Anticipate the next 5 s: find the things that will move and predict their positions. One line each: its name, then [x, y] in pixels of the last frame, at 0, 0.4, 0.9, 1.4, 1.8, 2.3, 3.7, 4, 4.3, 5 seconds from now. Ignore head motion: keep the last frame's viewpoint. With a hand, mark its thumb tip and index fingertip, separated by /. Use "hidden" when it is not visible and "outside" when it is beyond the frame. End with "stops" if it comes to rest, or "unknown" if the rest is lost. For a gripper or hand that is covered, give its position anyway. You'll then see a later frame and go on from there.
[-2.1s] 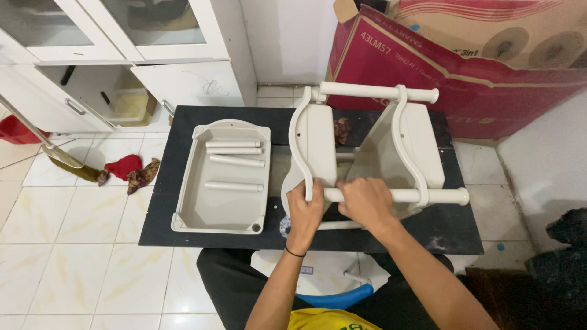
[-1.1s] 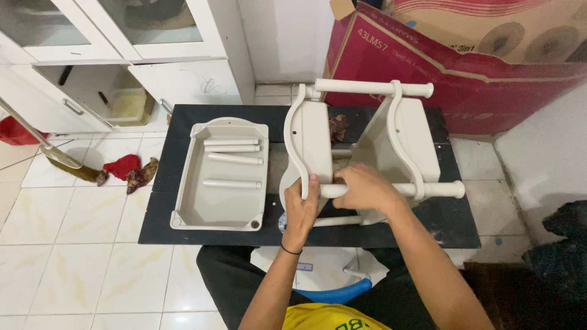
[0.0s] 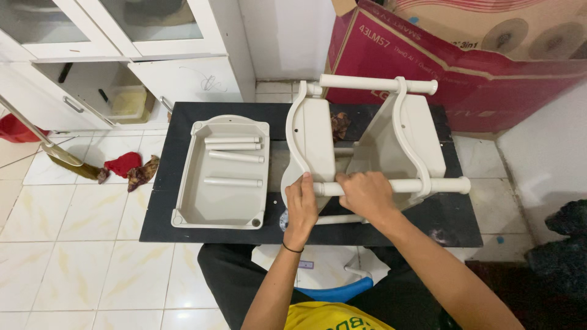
left hand: [311, 186]/[308, 173] [310, 173]/[315, 186] [310, 169]/[286, 148] [313, 166]/[317, 172] stops

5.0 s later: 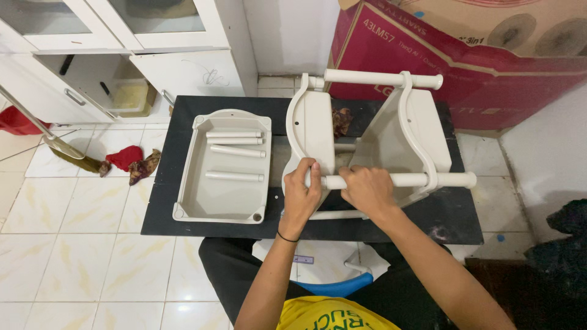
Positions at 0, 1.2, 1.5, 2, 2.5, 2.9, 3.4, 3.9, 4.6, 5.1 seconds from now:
white plastic tray with corner sockets: [309, 144] [302, 144] [302, 144] [301, 144] [288, 149] [256, 158] [235, 178] [230, 180] [224, 173] [229, 171]
left hand: [317, 163]/[318, 165] [306, 162]/[306, 160] [305, 162]/[304, 159] [320, 180]/[301, 152] [301, 180]/[275, 155] [261, 180]/[224, 164] [226, 175]/[184, 142] [190, 196]/[192, 195] [184, 188]/[175, 182] [192, 186]/[184, 183]
right hand: [345, 187]/[346, 178] [339, 184]/[345, 165] [344, 182]/[349, 172] [355, 181]/[352, 163] [339, 193]/[340, 170] [297, 244]/[295, 225] [298, 231]/[302, 196] [288, 206]/[283, 173] [265, 195]/[270, 185] [260, 201]/[269, 193]

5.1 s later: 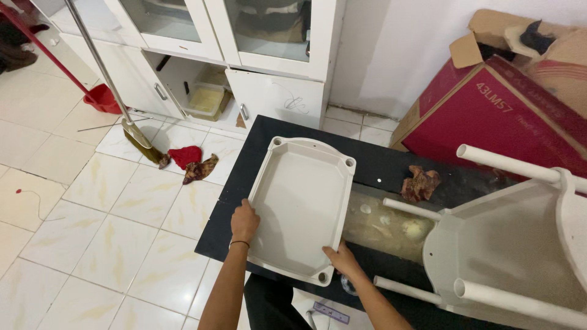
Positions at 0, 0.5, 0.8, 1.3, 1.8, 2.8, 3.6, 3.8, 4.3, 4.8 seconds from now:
white plastic tray with four posts: [509, 251] [509, 251] [509, 251] [509, 251] [509, 251] [505, 246] [436, 253] stops
left hand: [254, 210]/[246, 204] [258, 215]/[249, 197] [319, 248]/[320, 241] [401, 298]/[401, 300] [453, 283]/[435, 295] [442, 276]/[436, 277] [382, 275]/[350, 260] [377, 274]/[347, 257] [383, 275]/[355, 259] [381, 279]/[350, 260]
right hand: [323, 247]/[331, 239] [334, 251]/[342, 242] [355, 284]/[365, 258] [447, 308]/[451, 299] [495, 307]/[567, 318] [529, 302]/[560, 296] [450, 296]/[437, 289] [442, 294]/[429, 292] [449, 291]/[439, 289] [439, 293]/[430, 301]

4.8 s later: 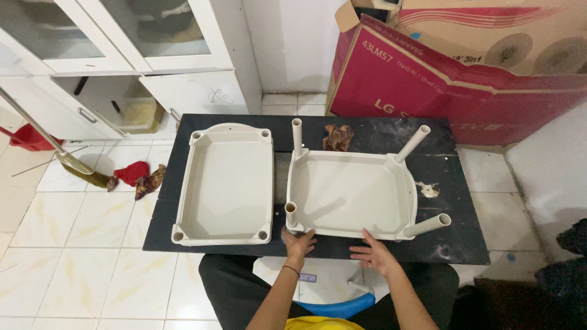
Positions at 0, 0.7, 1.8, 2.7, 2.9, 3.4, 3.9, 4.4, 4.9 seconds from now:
crumpled brown rag: [338, 138] [338, 138] [336, 136] [350, 157] [345, 188] [319, 224] [317, 224] [339, 230] [321, 228]
left hand: [313, 231]/[289, 223] [315, 243]/[310, 249] [343, 193]/[328, 179] [337, 222]/[328, 208] [333, 233]/[331, 222] [306, 227]/[286, 218] [304, 215]/[297, 215] [303, 216]/[295, 214] [310, 218]/[296, 213]
right hand: [363, 228]/[363, 239] [331, 226]/[327, 226] [323, 152]/[326, 148] [351, 177]/[352, 168] [357, 194]/[357, 195] [323, 232]/[323, 212] [322, 231]/[319, 221] [347, 239]/[343, 224] [334, 241]/[326, 223]

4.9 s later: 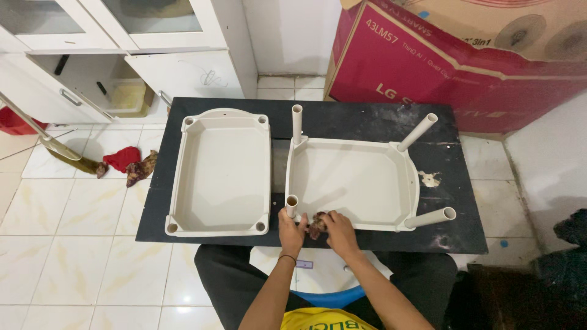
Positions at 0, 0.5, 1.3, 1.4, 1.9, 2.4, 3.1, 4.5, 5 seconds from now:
white plastic tray with four posts: [351, 184] [349, 183] [351, 181] [352, 183] [347, 196] [350, 185] [338, 174] [349, 167] [339, 178]
crumpled brown rag: [318, 225] [357, 227] [365, 227] [365, 229] [316, 231] [317, 234] [333, 246] [345, 231] [314, 239]
left hand: [306, 214]/[291, 208] [306, 214]/[291, 210] [307, 214]/[291, 209] [306, 212]/[290, 208] [304, 203]/[272, 188] [311, 198]/[297, 187] [293, 197]/[291, 191] [317, 219]/[312, 219] [305, 212]/[297, 215]
right hand: [332, 237]/[323, 219] [367, 239]/[360, 218] [375, 238]/[367, 219] [370, 237]/[366, 220] [322, 247]/[324, 221] [322, 249]/[315, 231] [342, 255]/[336, 238] [351, 240]/[344, 221] [319, 241]/[312, 230]

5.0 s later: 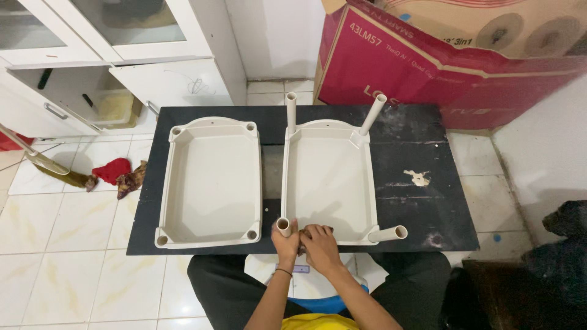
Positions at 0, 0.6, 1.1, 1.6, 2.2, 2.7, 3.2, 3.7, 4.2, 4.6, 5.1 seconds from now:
white plastic tray with four posts: [328, 183] [329, 184] [327, 185] [329, 183] [329, 184] [328, 184] [325, 185] [325, 179] [335, 177] [345, 185] [340, 182]
crumpled brown rag: [304, 246] [338, 247] [304, 248] [335, 245] [310, 243] [362, 260] [380, 216] [354, 220] [348, 233] [327, 247] [308, 241]
left hand: [295, 218]/[287, 221] [294, 220]/[285, 221] [292, 219]/[285, 220] [294, 220]/[286, 220] [294, 221]/[286, 221] [302, 233]/[283, 232] [324, 241]/[306, 238] [312, 225]/[291, 218] [297, 209]/[288, 200] [291, 188]/[290, 180] [269, 192]/[280, 193]
right hand: [309, 248]/[302, 237] [343, 251]/[337, 234] [306, 259]/[303, 239] [344, 248]/[336, 234] [323, 255]/[308, 236] [358, 258]/[364, 246] [375, 206]/[374, 204] [348, 218]/[353, 212] [341, 226]/[347, 225] [322, 237]/[323, 229] [301, 237]/[302, 229]

